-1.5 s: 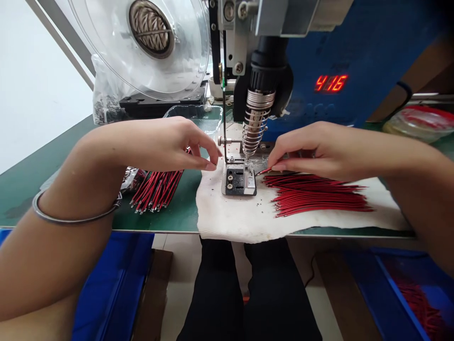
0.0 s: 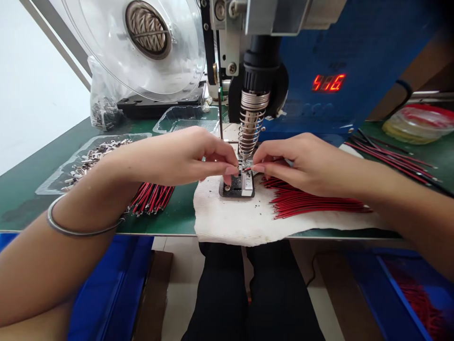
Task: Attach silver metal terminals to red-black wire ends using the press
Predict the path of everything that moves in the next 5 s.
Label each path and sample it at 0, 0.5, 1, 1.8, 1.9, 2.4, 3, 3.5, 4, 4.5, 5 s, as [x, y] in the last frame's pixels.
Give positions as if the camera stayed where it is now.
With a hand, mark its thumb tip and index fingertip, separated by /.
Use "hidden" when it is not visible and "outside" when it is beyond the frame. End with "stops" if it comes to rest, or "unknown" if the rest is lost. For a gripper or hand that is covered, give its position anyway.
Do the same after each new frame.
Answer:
left hand: [231, 170]/[234, 183] [237, 170]/[219, 185] unknown

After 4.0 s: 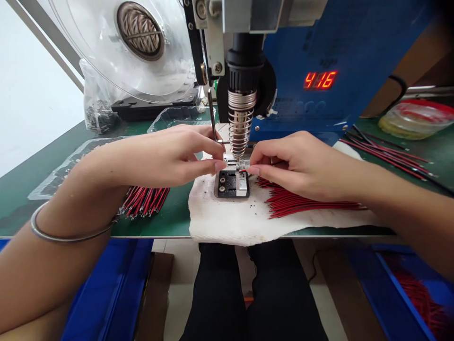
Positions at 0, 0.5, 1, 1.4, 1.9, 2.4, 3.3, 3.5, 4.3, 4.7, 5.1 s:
left hand: [222, 165]/[213, 178] [224, 163]/[209, 177] [232, 169]/[226, 180] [230, 171]/[225, 184] stops

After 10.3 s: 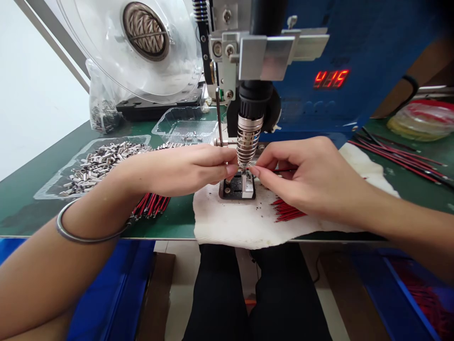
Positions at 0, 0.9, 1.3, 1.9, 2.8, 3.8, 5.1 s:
red-black wire pair: [250, 170] [250, 169] [248, 170] [253, 170] [270, 178] [258, 192] [262, 170]
small silver metal terminal: [240, 170] [241, 169] [240, 170] [239, 174] [239, 181] [244, 196] [240, 171]
left hand: [236, 171]/[240, 181] [237, 172]/[241, 181] [235, 172]/[236, 182] [233, 182]/[219, 188] [236, 192]/[215, 196] [232, 212]/[212, 214] [233, 179]/[222, 191]
right hand: [254, 169]/[260, 183] [253, 169]/[259, 183] [254, 169]/[259, 182] [259, 166]/[249, 174] [255, 176]/[255, 183] [261, 183]/[265, 200] [257, 168]/[250, 177]

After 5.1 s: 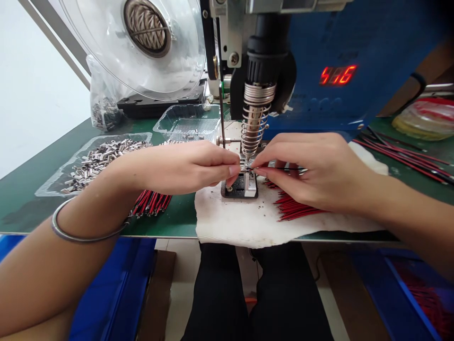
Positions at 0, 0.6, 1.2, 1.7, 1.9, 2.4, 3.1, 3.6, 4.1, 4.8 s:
left hand: [236, 177]/[224, 189] [232, 173]/[224, 189] [229, 142]/[201, 154] [230, 142]/[205, 154] [232, 142]/[207, 154] [232, 142]/[207, 152] [232, 143]/[206, 153] [230, 143]/[205, 154] [230, 142]/[210, 156] [228, 143]/[209, 154]

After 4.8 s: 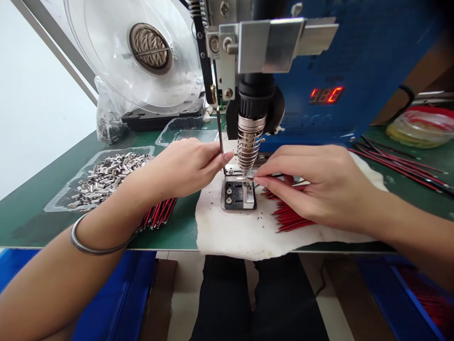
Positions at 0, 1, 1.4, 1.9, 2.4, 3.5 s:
red-black wire pair: [270, 177] [270, 173] [270, 173] [270, 174] [270, 177] [265, 199]
small silver metal terminal: [240, 179] [241, 175] [240, 175] [240, 175] [241, 177] [241, 199]
left hand: [227, 156]/[209, 167] [226, 157]/[209, 167] [224, 158]/[209, 167] [229, 157]/[209, 168] [229, 156]/[209, 169] [218, 218]/[204, 244]
right hand: [260, 176]/[256, 186] [261, 174]/[256, 183] [261, 174]/[256, 181] [262, 174]/[255, 182] [262, 175]/[255, 184] [265, 188]/[273, 200]

